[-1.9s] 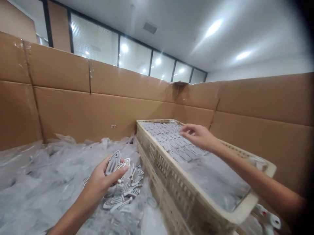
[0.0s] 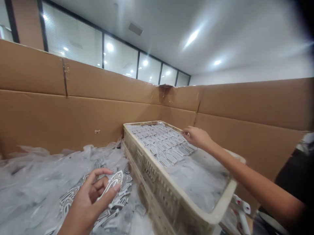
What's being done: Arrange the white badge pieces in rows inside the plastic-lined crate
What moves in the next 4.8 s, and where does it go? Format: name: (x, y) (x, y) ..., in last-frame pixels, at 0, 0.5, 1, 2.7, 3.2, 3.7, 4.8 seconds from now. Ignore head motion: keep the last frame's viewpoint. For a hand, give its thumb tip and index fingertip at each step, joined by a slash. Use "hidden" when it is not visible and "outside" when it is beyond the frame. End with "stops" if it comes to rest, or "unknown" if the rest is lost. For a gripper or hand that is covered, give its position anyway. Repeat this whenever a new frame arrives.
white badge piece: (114, 182) (119, 208) (172, 143) hidden hidden hidden hidden
white badge piece: hidden hidden (113, 229) outside (178, 161) (178, 172) (179, 178)
right hand: (183, 135)/(181, 137) (125, 216)/(112, 207) (169, 153)/(165, 144) outside (180, 162)/(183, 168) (184, 174)/(180, 169) (219, 210)/(210, 206)

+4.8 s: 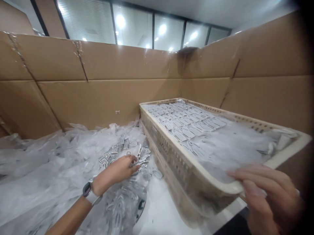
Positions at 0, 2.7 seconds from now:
small bunch of white badge pieces: (133, 163) (122, 207)
left hand: (139, 164)/(137, 162) (123, 202)/(122, 224)
right hand: (242, 183)/(230, 177) outside

